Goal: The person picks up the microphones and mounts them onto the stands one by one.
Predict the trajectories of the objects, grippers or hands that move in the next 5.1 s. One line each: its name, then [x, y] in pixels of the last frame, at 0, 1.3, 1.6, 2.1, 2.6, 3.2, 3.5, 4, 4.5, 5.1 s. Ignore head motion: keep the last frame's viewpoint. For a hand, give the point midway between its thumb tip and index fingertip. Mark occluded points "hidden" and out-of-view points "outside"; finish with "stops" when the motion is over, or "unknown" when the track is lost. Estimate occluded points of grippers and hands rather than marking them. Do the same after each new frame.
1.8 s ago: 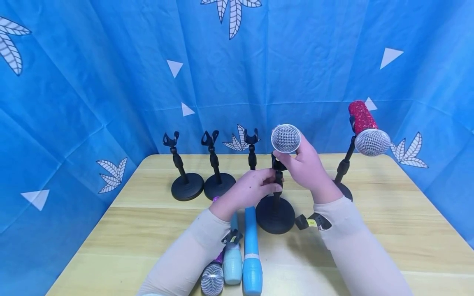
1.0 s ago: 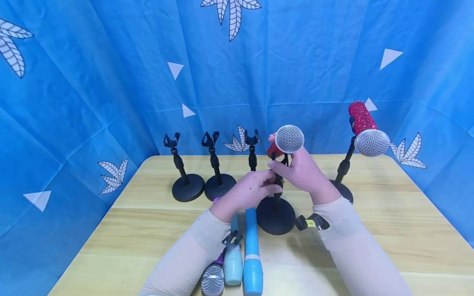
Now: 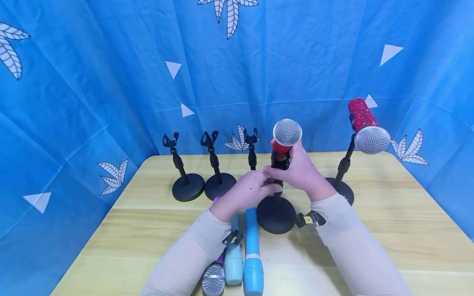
red glitter microphone: [284, 140] [280, 160] [280, 159] [280, 162] [278, 161] [279, 165] [279, 167] [279, 165] stops
right hand: [268, 153] [264, 159] [264, 161] [263, 160] [262, 157] [263, 169] [262, 171] [263, 168] [263, 170] [272, 166]

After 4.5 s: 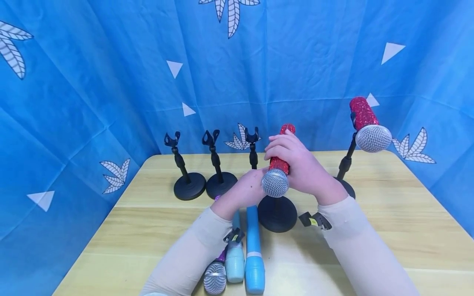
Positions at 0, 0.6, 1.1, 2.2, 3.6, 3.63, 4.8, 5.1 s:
right hand: [263, 169] [273, 164] [289, 154] [282, 209] [283, 218] stops

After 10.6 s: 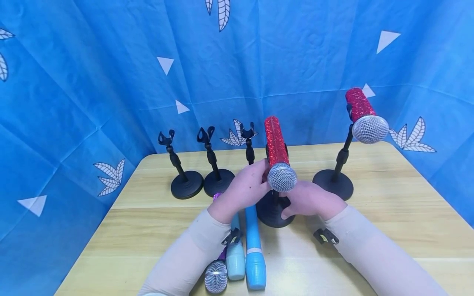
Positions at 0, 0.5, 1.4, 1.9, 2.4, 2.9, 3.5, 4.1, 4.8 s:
red glitter microphone: [278, 153] [278, 153] [278, 153] [278, 153] [277, 152] [280, 138] [280, 135] stops
left hand: [274, 172] [271, 172] [271, 172] [270, 171] [271, 167] [273, 157] stops
right hand: [279, 208] [279, 210] [272, 186] [273, 173] [272, 176] [269, 177] [268, 174] [275, 176] [272, 177]

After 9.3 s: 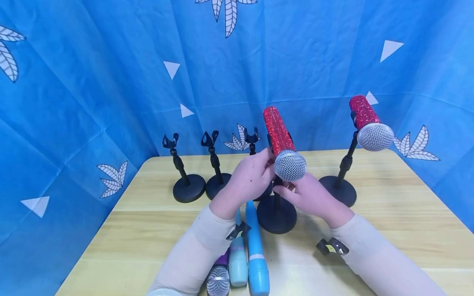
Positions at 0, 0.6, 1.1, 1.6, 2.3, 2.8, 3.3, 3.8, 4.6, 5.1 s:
red glitter microphone: [281, 142] [282, 143] [282, 143] [282, 141] [283, 140] [303, 128] [310, 119] stops
black microphone stand: [277, 200] [278, 200] [277, 199] [277, 197] [279, 195] [294, 182] [301, 172] stops
left hand: [276, 161] [276, 159] [272, 160] [266, 182] [267, 231] [283, 218] [291, 203] [291, 201] [260, 191] [243, 165]
right hand: [273, 183] [272, 186] [272, 187] [278, 198] [287, 229] [297, 211] [301, 195] [302, 197] [276, 214] [254, 232]

